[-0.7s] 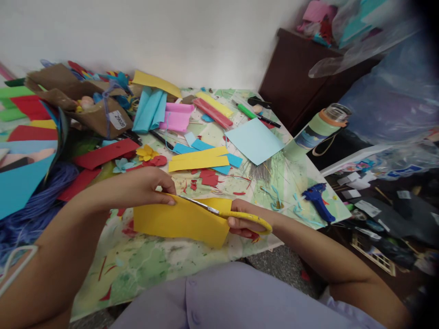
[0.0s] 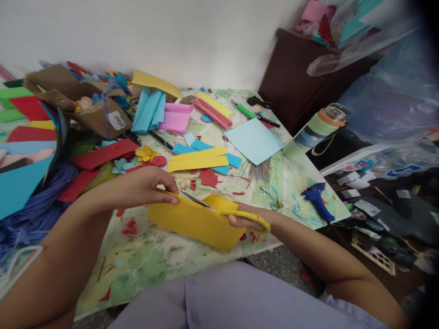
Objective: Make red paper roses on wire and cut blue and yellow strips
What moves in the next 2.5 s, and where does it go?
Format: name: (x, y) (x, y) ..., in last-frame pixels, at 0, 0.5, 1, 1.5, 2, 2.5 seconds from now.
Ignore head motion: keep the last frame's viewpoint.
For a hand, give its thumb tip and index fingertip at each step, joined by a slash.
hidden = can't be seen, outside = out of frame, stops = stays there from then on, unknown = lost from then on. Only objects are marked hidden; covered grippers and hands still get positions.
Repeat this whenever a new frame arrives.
yellow-handled scissors: (224, 213) (223, 213) (228, 211) (221, 210) (221, 210) (214, 207)
yellow paper sheet: (196, 220) (197, 222) (201, 218) (205, 223) stops
left hand: (179, 199)/(174, 201) (181, 201)/(176, 202) (175, 196)/(172, 195) (183, 200)/(179, 198) (183, 198)/(182, 198) (186, 202)/(189, 199)

